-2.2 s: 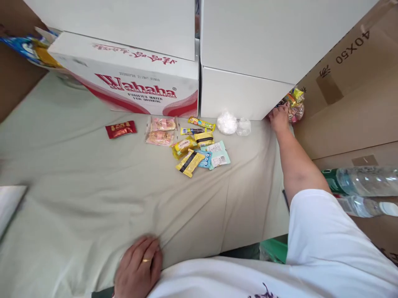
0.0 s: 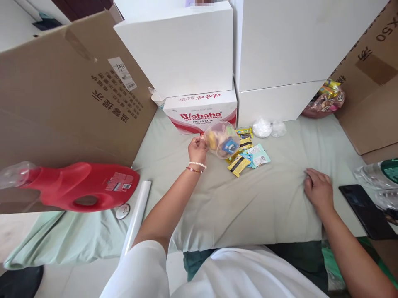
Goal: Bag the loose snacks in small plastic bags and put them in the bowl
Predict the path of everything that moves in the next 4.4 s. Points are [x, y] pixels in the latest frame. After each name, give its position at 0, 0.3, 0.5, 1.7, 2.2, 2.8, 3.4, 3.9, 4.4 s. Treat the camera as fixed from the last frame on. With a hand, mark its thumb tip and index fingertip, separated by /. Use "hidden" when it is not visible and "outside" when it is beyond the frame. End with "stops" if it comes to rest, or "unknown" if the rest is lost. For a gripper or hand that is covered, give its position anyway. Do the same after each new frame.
clear plastic bowl: [221, 140] [207, 136] [222, 167] [297, 128] stops
white paper cup: [158, 99] [158, 99] [158, 99] [158, 99] [157, 107] [156, 119] [224, 189] [229, 193] [233, 193]
yellow cake packet: [212, 141] hidden hidden [214, 152] stops
left hand: [205, 138]/[203, 141] [206, 148]/[202, 148] [218, 171]/[216, 163] [163, 140]/[163, 142] unknown
right hand: [308, 179]/[303, 171] [308, 175]/[303, 171] [291, 173]/[286, 168] [273, 184]/[271, 180] unknown

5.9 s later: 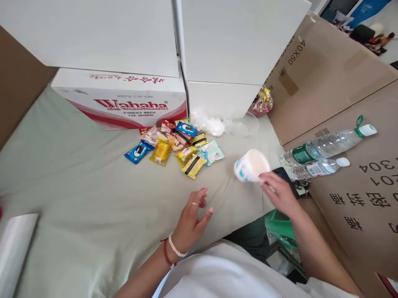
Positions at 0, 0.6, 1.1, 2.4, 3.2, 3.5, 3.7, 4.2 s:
white paper cup: [252, 167] [275, 78] [271, 78] stops
small clear plastic bag: hidden hidden hidden hidden hidden [221, 126] [221, 123] [226, 142]
right hand: [261, 184]/[255, 182] [278, 81]/[281, 75] unknown

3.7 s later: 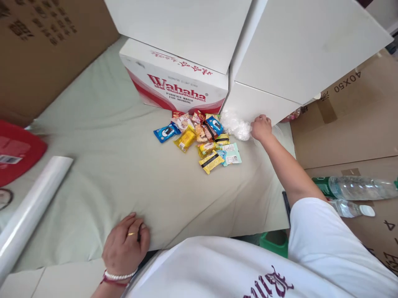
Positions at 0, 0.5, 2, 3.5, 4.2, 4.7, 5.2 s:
small clear plastic bag: [248, 130] [257, 152] [203, 221] [198, 209] [209, 208] [212, 209] [206, 209]
left hand: [143, 224]/[144, 221] [159, 219]/[164, 213] [189, 212]/[191, 215] [171, 234]/[168, 236] [192, 210]/[193, 203] [192, 205]/[193, 186] [180, 202]/[186, 191]
right hand: [254, 129]/[253, 128] [261, 154]/[264, 154] [233, 197]/[230, 196] [213, 181]/[213, 182] [231, 183]/[231, 185] [206, 200]/[197, 194] [218, 153]/[211, 151]

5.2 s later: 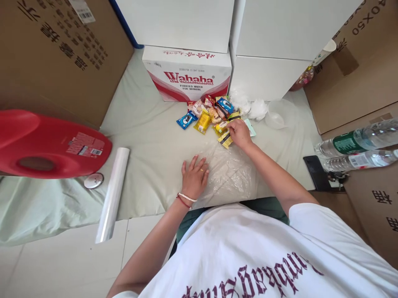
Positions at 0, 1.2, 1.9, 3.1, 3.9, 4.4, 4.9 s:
orange cracker packet: [215, 115] [215, 115] [225, 140] [225, 172] stops
red snack packet: [209, 102] [209, 102] [209, 102] [209, 102] [209, 102] [210, 104] [238, 113]
blue cookie packet: [225, 105] [232, 111] [235, 113] stops
left hand: [208, 171]/[210, 164] [213, 179]/[210, 164] [214, 179]/[210, 164] [209, 180]/[207, 166] [204, 185]/[204, 170] stops
right hand: [231, 128]/[225, 127] [231, 114]/[231, 110] [231, 148]/[226, 139] [228, 179]/[224, 166] [242, 119]/[245, 108] [212, 105]/[217, 102] [244, 113]/[239, 117]

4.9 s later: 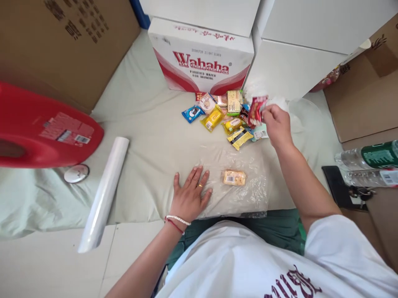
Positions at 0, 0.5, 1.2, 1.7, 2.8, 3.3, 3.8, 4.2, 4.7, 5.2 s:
small clear plastic bag: [236, 182] [233, 182] [228, 180] [234, 181] [232, 176] [223, 172] [228, 169] [228, 167] [230, 174] [222, 179]
red snack packet: [257, 110] [232, 176] [221, 175] [250, 172] [232, 181] [232, 180] [235, 178] [235, 177] [236, 180] [222, 179]
left hand: [209, 190]/[210, 173] [210, 190]/[210, 172] [210, 190]/[209, 172] [210, 190]/[204, 168] [199, 196]/[200, 192] [204, 166]/[200, 171] [228, 186]/[239, 177] [227, 183]/[235, 176] [227, 183]/[235, 176] [213, 173]/[217, 174]
right hand: [264, 110]/[256, 115] [232, 184]/[230, 176] [226, 181]/[219, 167] [248, 180]/[245, 163] [261, 197]/[254, 196] [239, 173]/[235, 166] [234, 165]/[231, 165] [230, 148]/[228, 146] [232, 165]/[230, 164] [228, 184]/[217, 178]

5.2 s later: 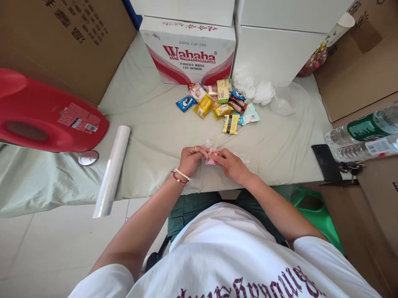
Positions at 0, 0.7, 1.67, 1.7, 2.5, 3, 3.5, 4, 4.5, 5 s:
small clear plastic bag: [213, 158] [206, 159] [227, 154] [227, 154] [208, 152] [289, 97] [276, 104] [280, 102] stops
crumpled clear plastic bag: hidden hidden hidden hidden [249, 89] [249, 89] [249, 89] [248, 87] [262, 134] [233, 158]
orange cracker packet: hidden hidden hidden hidden hidden [282, 100] [275, 106] [277, 106] stops
red snack packet: [212, 157] [214, 157] [218, 152] [218, 152] [206, 152] [296, 98] [292, 98] [287, 99] [283, 99] [283, 99]
left hand: [204, 153]/[208, 154] [186, 146]/[182, 157] [216, 167]/[223, 153] [216, 168]/[223, 153] [191, 174]/[200, 169] [190, 177]/[195, 171] [188, 176]/[194, 170] [188, 177]/[194, 169] [191, 168]/[194, 168] [233, 156]/[227, 157]
right hand: [218, 162]/[208, 158] [219, 163]/[209, 162] [238, 161]/[238, 152] [239, 161]/[241, 153] [201, 164]/[204, 147] [293, 100]/[296, 90] [279, 85]/[281, 98] [247, 92]/[249, 93] [265, 132]/[265, 134] [253, 158]/[253, 162]

